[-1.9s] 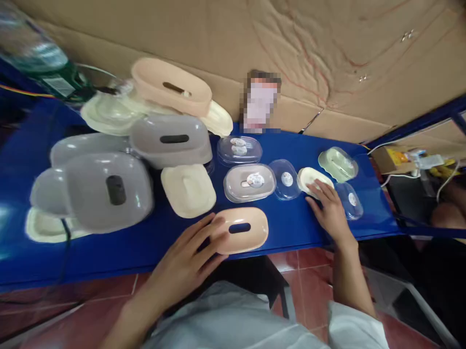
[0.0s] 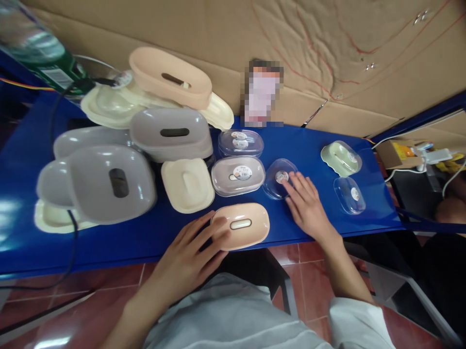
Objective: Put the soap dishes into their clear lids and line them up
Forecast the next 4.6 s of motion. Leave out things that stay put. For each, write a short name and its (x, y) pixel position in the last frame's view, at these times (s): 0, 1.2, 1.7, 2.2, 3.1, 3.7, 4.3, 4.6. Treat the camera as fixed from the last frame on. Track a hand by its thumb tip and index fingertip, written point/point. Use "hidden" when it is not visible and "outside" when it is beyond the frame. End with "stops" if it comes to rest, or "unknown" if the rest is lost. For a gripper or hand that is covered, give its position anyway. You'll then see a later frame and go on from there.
peach soap dish: (240, 226) (242, 224) (258, 220) (317, 185) stops
clear lid with sticker: (280, 179) (243, 219) (259, 217) (320, 183) stops
cream drip tray: (188, 184) (188, 184) (187, 184) (214, 206) (219, 213) (223, 211) (226, 208) (226, 208)
grey soap dish: (113, 183) (113, 183) (113, 183) (113, 183) (189, 202) (223, 211) (226, 207) (226, 207)
grey soap dish: (171, 133) (171, 133) (171, 133) (171, 133) (171, 133) (171, 133) (171, 133) (174, 144)
left hand: (220, 246)/(231, 234) (223, 242)/(231, 227) (207, 233)/(210, 212) (223, 255)/(236, 242) unknown
right hand: (287, 203)/(279, 185) (252, 240)/(239, 231) (267, 236)/(260, 221) (257, 233)/(250, 216) (255, 230)/(238, 213) (242, 235)/(240, 226) (245, 231)/(233, 224) (242, 236)/(237, 221)

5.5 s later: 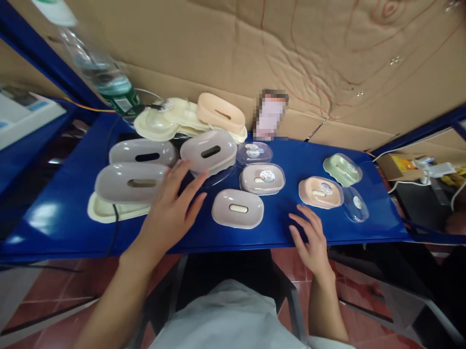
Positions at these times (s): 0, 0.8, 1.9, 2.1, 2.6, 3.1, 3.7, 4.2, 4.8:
grey soap dish: (237, 208) (236, 211) (247, 217) (248, 216) (250, 212) (252, 219) (268, 217) (271, 214) (266, 217)
clear lid with sticker: (355, 205) (373, 214) (248, 214) (250, 214) (253, 213) (253, 217) (270, 216) (274, 213) (268, 214)
left hand: (201, 196)/(209, 175) (223, 227)/(226, 208) (229, 237)/(230, 209) (231, 236)/(232, 209) (236, 239)/(233, 205) (236, 238)/(235, 203) (223, 243)/(225, 213) (256, 236)/(266, 214) (254, 226)/(259, 213)
right hand: (293, 227)/(288, 216) (357, 232)/(373, 220) (254, 239)/(250, 215) (255, 237)/(257, 215) (256, 241)/(257, 216) (259, 242)/(257, 225) (274, 240)/(273, 222) (281, 236)/(282, 217) (276, 234)/(273, 213)

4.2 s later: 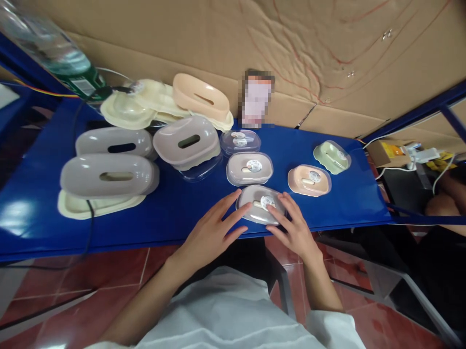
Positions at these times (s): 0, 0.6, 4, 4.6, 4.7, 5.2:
grey soap dish: (261, 205) (259, 199) (293, 193) stops
clear lid with sticker: (263, 203) (260, 200) (297, 189) stops
grey soap dish: (186, 142) (186, 142) (186, 142) (186, 142) (188, 139) (219, 196)
left hand: (243, 227)/(252, 205) (241, 217)/(247, 204) unknown

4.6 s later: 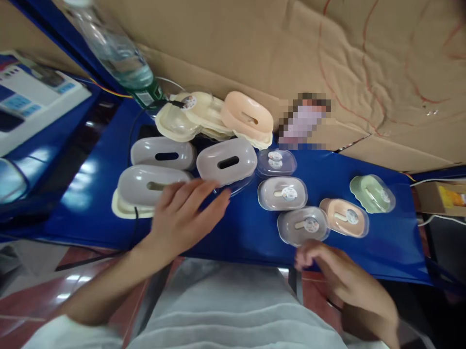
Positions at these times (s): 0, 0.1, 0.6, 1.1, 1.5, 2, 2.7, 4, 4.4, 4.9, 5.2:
grey soap dish: (227, 162) (229, 164) (247, 228) (244, 233) (246, 229) (249, 227) (257, 224) (246, 234) (246, 232) (247, 237) (248, 240)
cream drip tray: (131, 207) (131, 207) (131, 207) (131, 207) (131, 207) (131, 207) (198, 228) (246, 236) (246, 236) (246, 236) hidden
clear lid with sticker: (277, 161) (277, 161) (277, 161) (277, 161) (277, 161) (277, 161) (277, 161) (282, 165) (277, 163) (283, 174) (251, 239)
left hand: (206, 225)/(219, 219) (229, 197)/(237, 182) (238, 250)/(251, 245) (242, 253)/(254, 245) (242, 252)/(254, 243) (204, 246)/(213, 244) (196, 250)/(214, 246) (227, 251)/(239, 244) (224, 250)/(239, 243) (226, 252)/(237, 240) (229, 254)/(229, 234)
right hand: (309, 268)/(293, 257) (294, 261)/(278, 251) (293, 226)/(283, 221) (263, 251)/(256, 241) (255, 250)/(249, 237) (258, 248)/(252, 237) (266, 245)/(260, 235) (279, 175)/(270, 162) (276, 182)/(267, 158) (281, 201)/(275, 161) (252, 265)/(249, 223)

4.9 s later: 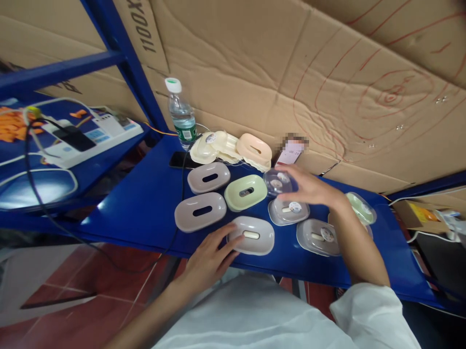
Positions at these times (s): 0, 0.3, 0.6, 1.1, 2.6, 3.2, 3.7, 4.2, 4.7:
grey soap dish: (319, 238) (319, 238) (319, 238) (319, 238) (319, 238) (319, 238) (319, 238) (320, 239) (331, 234)
clear lid with sticker: (323, 236) (323, 236) (323, 236) (323, 236) (323, 236) (323, 236) (323, 236) (323, 237) (335, 232)
grey soap dish: (251, 236) (253, 237) (249, 236) (272, 236) (318, 199) (318, 195) (318, 183) stops
clear lid with sticker: (279, 181) (256, 232) (250, 233) (274, 234) (319, 197) (319, 193) (319, 181) stops
left hand: (233, 250)/(243, 237) (236, 252)/(237, 229) (236, 252)/(237, 229) (234, 252)/(237, 233) (234, 247)/(241, 244) (235, 247)/(240, 244) (235, 248)/(241, 245) (213, 231)/(218, 217) (203, 230)/(210, 219)
right hand: (278, 200)/(272, 171) (257, 255)/(254, 217) (241, 257)/(241, 217) (263, 258)/(264, 222) (316, 202)/(321, 186) (322, 207)/(325, 188) (321, 192)/(320, 178) (312, 254)/(309, 236) (274, 228)/(265, 208)

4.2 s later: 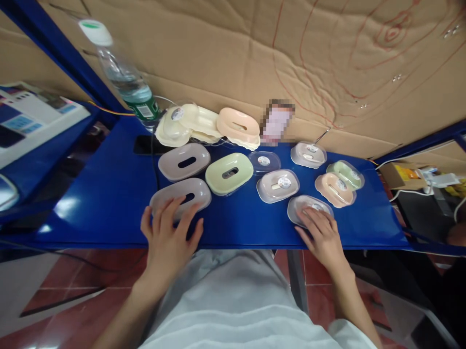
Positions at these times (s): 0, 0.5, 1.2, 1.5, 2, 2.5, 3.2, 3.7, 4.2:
grey soap dish: (309, 211) (321, 203) stops
clear lid with sticker: (312, 209) (324, 201) stops
green soap dish: (229, 174) (229, 174) (252, 227) (271, 219) (271, 216) (271, 213) (284, 211) (249, 217) (236, 216)
cream drip tray: (195, 120) (195, 120) (195, 120) (195, 120) (197, 122) (209, 150) (242, 222) (247, 211) (247, 211)
clear lid with sticker: (177, 115) (177, 115) (177, 115) (177, 115) (177, 115) (177, 115) (177, 115) (107, 179) (142, 184)
cream drip tray: (173, 131) (173, 131) (173, 131) (173, 131) (169, 127) (180, 128) (167, 141) stops
grey soap dish: (181, 200) (181, 203) (168, 209) (175, 212) stops
left hand: (198, 219)/(200, 205) (186, 220)/(192, 207) (188, 226)/(189, 211) (187, 199)/(179, 174) (207, 138)/(214, 132) (209, 165)/(213, 161) (233, 245)/(246, 241) (110, 188)/(109, 179) (141, 192)/(147, 185)
right hand: (302, 226)/(299, 210) (263, 207)/(250, 189) (256, 238)/(244, 225) (270, 237)/(262, 222) (267, 235)/(257, 223) (266, 232)/(258, 222) (280, 227)/(278, 217) (241, 238)/(236, 225) (241, 236)/(222, 227)

